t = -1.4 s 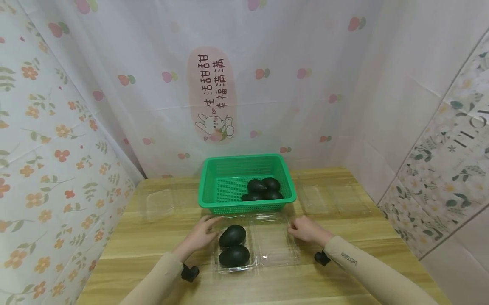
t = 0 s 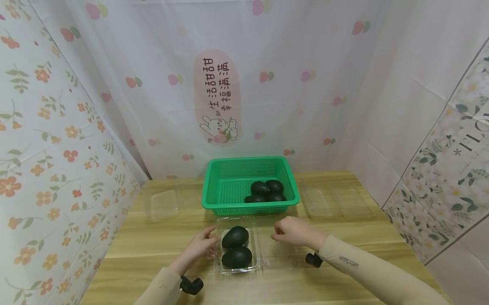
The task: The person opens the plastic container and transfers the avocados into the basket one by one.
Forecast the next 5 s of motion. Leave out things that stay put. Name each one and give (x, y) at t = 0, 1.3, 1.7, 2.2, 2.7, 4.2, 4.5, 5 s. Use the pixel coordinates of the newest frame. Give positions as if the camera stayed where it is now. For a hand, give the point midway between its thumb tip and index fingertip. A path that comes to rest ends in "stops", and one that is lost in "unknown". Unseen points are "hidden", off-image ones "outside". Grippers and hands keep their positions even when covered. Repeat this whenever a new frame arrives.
dark green avocado: (235, 237) (235, 237) (234, 240) (234, 239) (234, 239) (236, 235) (237, 234) (239, 228)
right hand: (280, 238) (235, 242) (235, 245) (234, 244) (235, 244) (237, 240) (239, 238) (241, 232)

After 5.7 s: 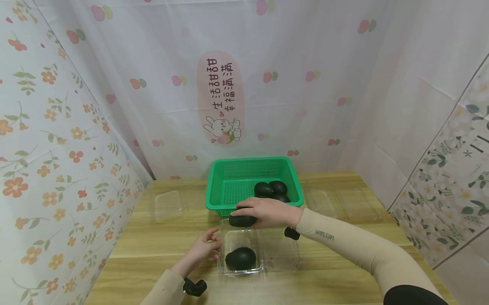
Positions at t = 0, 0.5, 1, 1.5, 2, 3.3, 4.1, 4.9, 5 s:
dark green avocado: (242, 219) (243, 207) (238, 201) (233, 196) (231, 190) (234, 193) (236, 197) stops
right hand: (244, 223) (245, 211) (239, 205) (234, 199) (232, 192) (234, 194) (236, 199) stops

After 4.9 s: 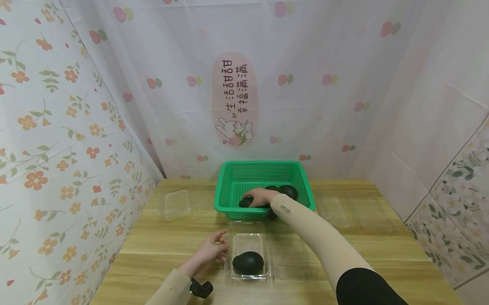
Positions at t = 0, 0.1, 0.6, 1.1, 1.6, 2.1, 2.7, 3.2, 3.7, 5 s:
right hand: (247, 204) (247, 204) (247, 204) (247, 203) (252, 199) (250, 199) (246, 233) (244, 259) (242, 265) (242, 267)

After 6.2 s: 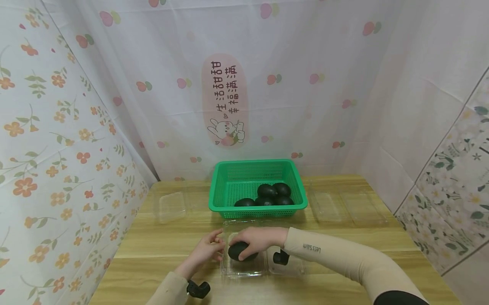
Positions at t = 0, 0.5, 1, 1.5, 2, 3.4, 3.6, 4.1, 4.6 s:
dark green avocado: (241, 251) (244, 236) (247, 221) (247, 206) (247, 194) (246, 178) (246, 180) (247, 184) (247, 186)
right hand: (236, 254) (238, 239) (242, 223) (243, 208) (243, 195) (242, 178) (242, 180) (244, 184) (244, 187)

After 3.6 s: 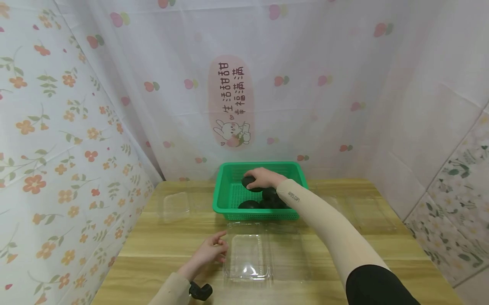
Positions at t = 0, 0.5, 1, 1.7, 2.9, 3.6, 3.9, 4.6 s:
dark green avocado: (251, 182) (252, 186) (252, 188) (254, 192) stops
right hand: (247, 182) (249, 185) (249, 189) (251, 193) (253, 194) (257, 194) (257, 193) (266, 186)

